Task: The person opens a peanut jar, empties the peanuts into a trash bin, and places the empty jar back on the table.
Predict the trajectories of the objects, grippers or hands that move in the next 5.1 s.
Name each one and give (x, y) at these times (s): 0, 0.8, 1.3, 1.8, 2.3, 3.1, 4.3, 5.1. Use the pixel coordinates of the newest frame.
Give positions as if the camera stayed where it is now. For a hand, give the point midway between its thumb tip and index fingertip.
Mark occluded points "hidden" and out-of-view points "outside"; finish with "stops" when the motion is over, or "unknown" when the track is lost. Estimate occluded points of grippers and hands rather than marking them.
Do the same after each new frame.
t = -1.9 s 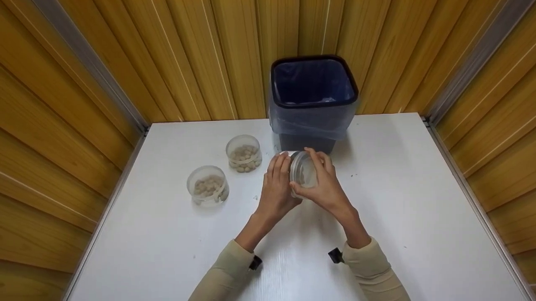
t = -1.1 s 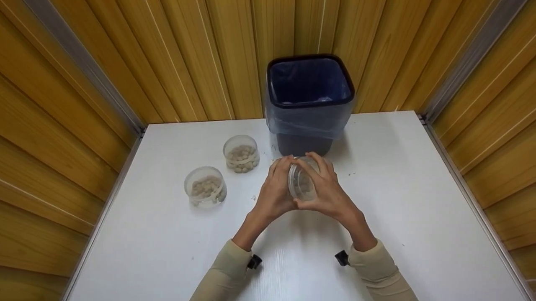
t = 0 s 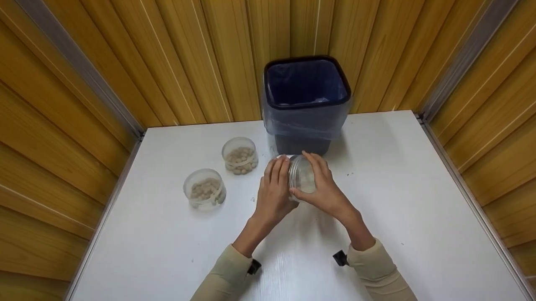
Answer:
round clear plastic lid: (304, 177) (306, 181) (308, 184) (312, 183) (324, 181) (339, 180) (353, 185) (353, 174)
right hand: (301, 174) (301, 189) (304, 195) (309, 193) (319, 188) (336, 184) (362, 182) (364, 177)

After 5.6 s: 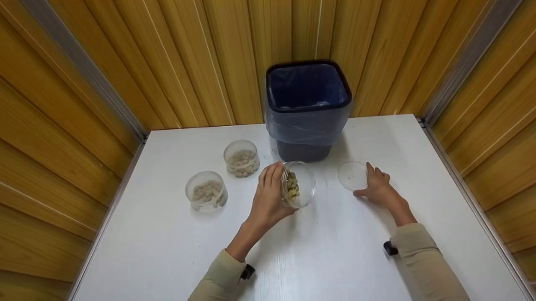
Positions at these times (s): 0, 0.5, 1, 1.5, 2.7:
right hand: (366, 179) (372, 126) (362, 101) (354, 100) (350, 104)

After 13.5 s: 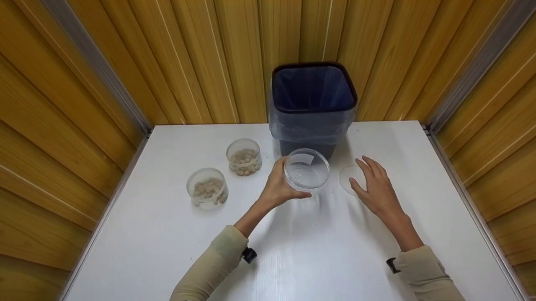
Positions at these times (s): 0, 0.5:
clear plastic peanut jar: (306, 171) (317, 172)
left hand: (305, 178) (317, 178)

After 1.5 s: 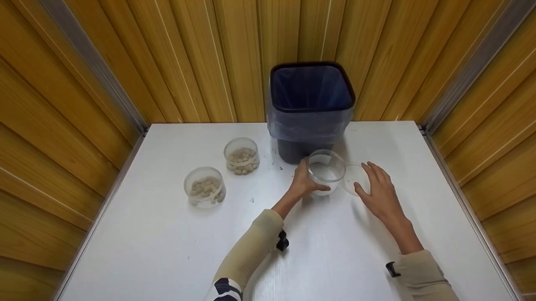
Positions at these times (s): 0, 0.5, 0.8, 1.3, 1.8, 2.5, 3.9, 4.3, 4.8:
left hand: (325, 175) (327, 175) (325, 175) (313, 160) (300, 164) (274, 169) (207, 188) (201, 191) (201, 193)

